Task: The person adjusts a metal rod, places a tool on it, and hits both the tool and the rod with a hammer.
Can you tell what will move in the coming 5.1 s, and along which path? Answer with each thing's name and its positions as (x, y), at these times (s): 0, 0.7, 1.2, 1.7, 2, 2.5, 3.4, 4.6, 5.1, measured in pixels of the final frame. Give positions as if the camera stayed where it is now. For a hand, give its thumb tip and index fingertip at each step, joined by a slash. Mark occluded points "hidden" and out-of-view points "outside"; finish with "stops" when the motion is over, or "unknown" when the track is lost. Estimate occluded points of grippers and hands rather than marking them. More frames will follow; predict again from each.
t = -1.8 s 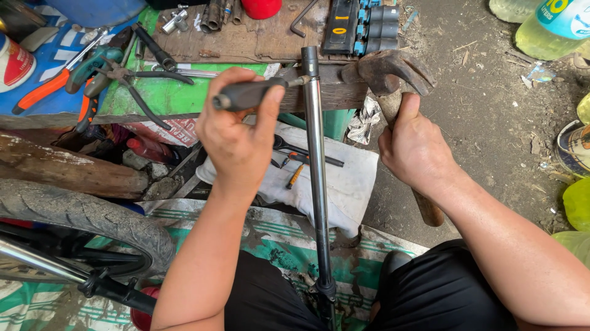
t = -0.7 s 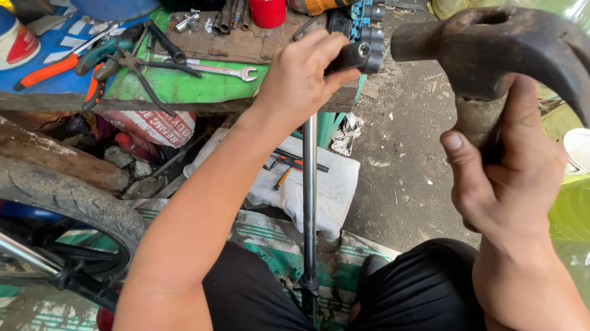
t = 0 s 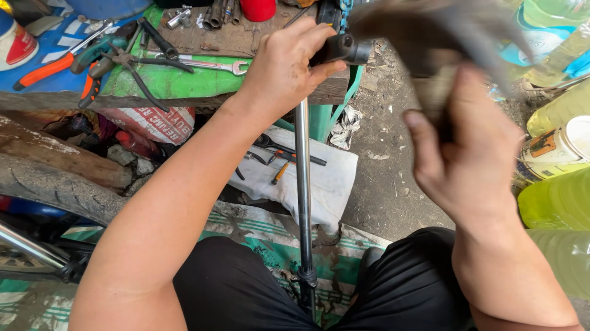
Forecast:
claw hammer with wooden handle: (442, 106) (415, 109) (421, 106) (342, 178) (331, 198) (346, 208) hidden hidden hidden
black-handled screwdriver: (334, 50) (327, 61) (288, 66) (254, 96) (245, 95) (249, 109) (215, 116) (307, 38) (318, 45)
left hand: (347, 66)/(334, 42) (346, 70)/(334, 51) (316, 74)/(303, 63) (260, 93)/(253, 85) (226, 87)/(235, 84) (264, 106)/(256, 97) (229, 95)/(230, 101) (333, 41)/(324, 40) (342, 49)/(331, 45)
right hand: (416, 113)/(442, 106) (398, 125)/(427, 70) (403, 117)/(425, 65) (342, 194)/(340, 181) (338, 206)/(331, 196) (338, 185)/(335, 181) (316, 220)/(295, 201) (302, 211)/(300, 201) (300, 210)/(300, 202)

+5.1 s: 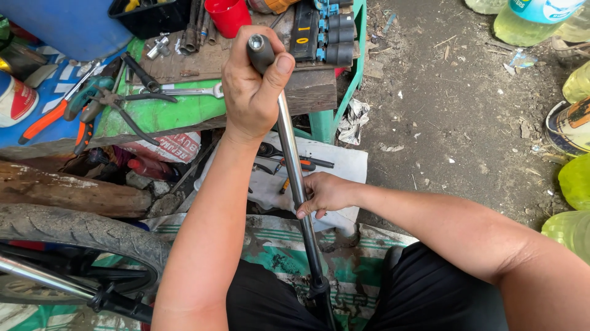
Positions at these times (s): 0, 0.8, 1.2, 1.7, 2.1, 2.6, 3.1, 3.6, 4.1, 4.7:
claw hammer with wooden handle: hidden (343, 200) (378, 170) (528, 71) (454, 75) (454, 71) (443, 108) (399, 173) (384, 175) (389, 175)
black-handled screwdriver: (262, 55) (283, 71) (289, 71) (310, 64) (310, 62) (309, 62) (298, 67) (291, 94) (179, 96) (268, 129)
chrome and black metal rod (fork tube): (298, 188) (287, 205) stops
left hand: (286, 55)/(278, 52) (311, 70)/(291, 63) (314, 56)/(298, 62) (331, 49)/(315, 63) (326, 52)/(313, 57) (326, 53)/(314, 58) (323, 58)/(305, 65) (318, 80)/(298, 89) (185, 70)/(195, 82) (301, 138)/(269, 132)
right hand: (297, 216)/(297, 207) (345, 200)/(329, 190) (360, 182)/(364, 180) (509, 116)/(523, 23) (434, 119)/(426, 31) (432, 115)/(446, 72) (422, 128)/(423, 74) (379, 182)/(380, 170) (367, 184)/(370, 175) (367, 184)/(370, 171)

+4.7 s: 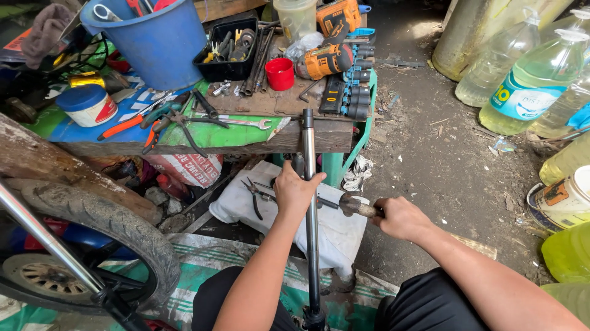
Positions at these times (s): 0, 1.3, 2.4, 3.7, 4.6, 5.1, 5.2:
claw hammer with wooden handle: (392, 218) (386, 214) (386, 217) (391, 116) (395, 122) (387, 124) (394, 124)
black-handled screwdriver: (297, 165) (263, 145) (294, 95) (316, 100) (318, 104) (319, 108) (325, 109)
left hand: (323, 177)/(297, 168) (291, 137)/(279, 143) (316, 89)/(309, 98) (336, 98)/(320, 109) (338, 100)/(321, 115) (338, 104)/(327, 112) (341, 105)/(322, 114)
right hand: (373, 222)/(375, 213) (370, 224)/(372, 218) (369, 219)/(372, 219) (381, 129)/(377, 80) (383, 133)/(380, 88) (376, 136)/(376, 93) (393, 135)/(386, 89)

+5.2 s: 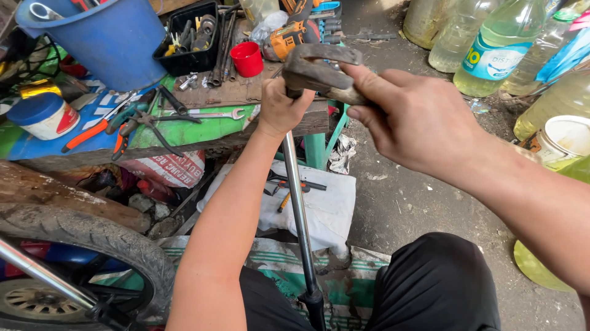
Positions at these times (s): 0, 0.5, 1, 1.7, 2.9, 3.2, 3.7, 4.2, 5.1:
claw hammer with wooden handle: (360, 97) (382, 118) (369, 147) (364, 138) (339, 87) (366, 131) (362, 133) (394, 101) (363, 108)
black-handled screwdriver: (293, 92) (232, 115) (224, 105) (247, 96) (239, 84) (263, 77) (282, 76) (297, 84) (295, 88)
left hand: (309, 85)/(290, 97) (241, 99)/(243, 106) (231, 87)/(233, 98) (261, 78)/(265, 93) (256, 70)/(258, 80) (285, 76)/(277, 82) (297, 80)/(288, 84) (311, 89)/(304, 85) (303, 89)/(301, 93)
right hand: (360, 109)/(346, 62) (378, 124)/(381, 88) (363, 150)/(362, 125) (359, 146)/(356, 118) (337, 99)/(334, 83) (361, 134)/(364, 105) (356, 138)/(363, 112) (387, 110)/(393, 67) (354, 123)/(357, 104)

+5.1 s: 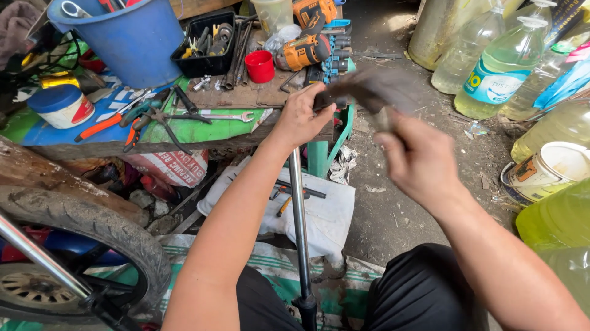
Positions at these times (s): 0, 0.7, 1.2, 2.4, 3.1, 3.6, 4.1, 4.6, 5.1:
claw hammer with wooden handle: (387, 124) (357, 203) (342, 230) (327, 217) stops
black-handled screwdriver: (321, 100) (269, 161) (296, 179) (345, 139) (364, 119) (346, 122) (357, 129) (359, 107) (346, 93)
left hand: (328, 102)/(326, 105) (296, 165)/(274, 166) (301, 182)/(297, 175) (317, 172)/(306, 178) (312, 170)/(301, 176) (314, 172)/(307, 173) (317, 164)/(308, 171) (308, 166)/(310, 178) (316, 165)/(315, 174)
right hand: (379, 137)/(382, 120) (347, 213)/(341, 212) (338, 232)/(337, 229) (336, 162)/(328, 161) (358, 140)/(350, 135) (335, 147)/(338, 131) (338, 145)/(342, 131) (335, 119)/(340, 104) (321, 103)/(335, 91)

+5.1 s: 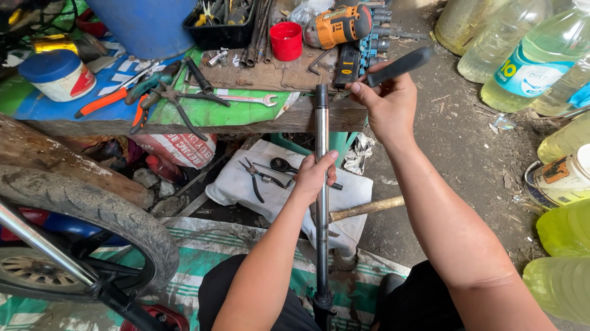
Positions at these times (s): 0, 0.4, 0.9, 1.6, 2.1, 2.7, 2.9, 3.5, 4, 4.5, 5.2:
claw hammer with wooden handle: (355, 211) (355, 211) (355, 211) (355, 211) (355, 211) (355, 211) (355, 211) (344, 205) (434, 181) (529, 156) (412, 134)
black-handled screwdriver: (383, 74) (378, 78) (379, 79) (366, 88) (281, 51) (232, 80) (244, 83) (297, 88) (306, 88) (319, 93) (318, 96)
chrome and black metal rod (fork tube): (322, 195) (324, 196) (323, 195) (311, 204) stops
left hand: (336, 152)/(333, 162) (339, 152)/(334, 163) (339, 152)/(334, 161) (364, 101)/(367, 78) (274, 42)/(276, 35) (221, 82)/(225, 71) (244, 88)/(241, 71) (297, 102)/(296, 80) (305, 102)/(304, 79) (312, 108)/(314, 83) (315, 107)/(314, 83)
right hand: (352, 84)/(370, 71) (346, 88)/(363, 78) (347, 89)/(364, 80) (350, 101)/(348, 91) (349, 109)/(338, 105) (342, 183)/(329, 183) (350, 228)/(343, 213) (349, 222)/(342, 217) (417, 190)/(414, 189) (483, 162)/(475, 100) (402, 140)/(393, 68)

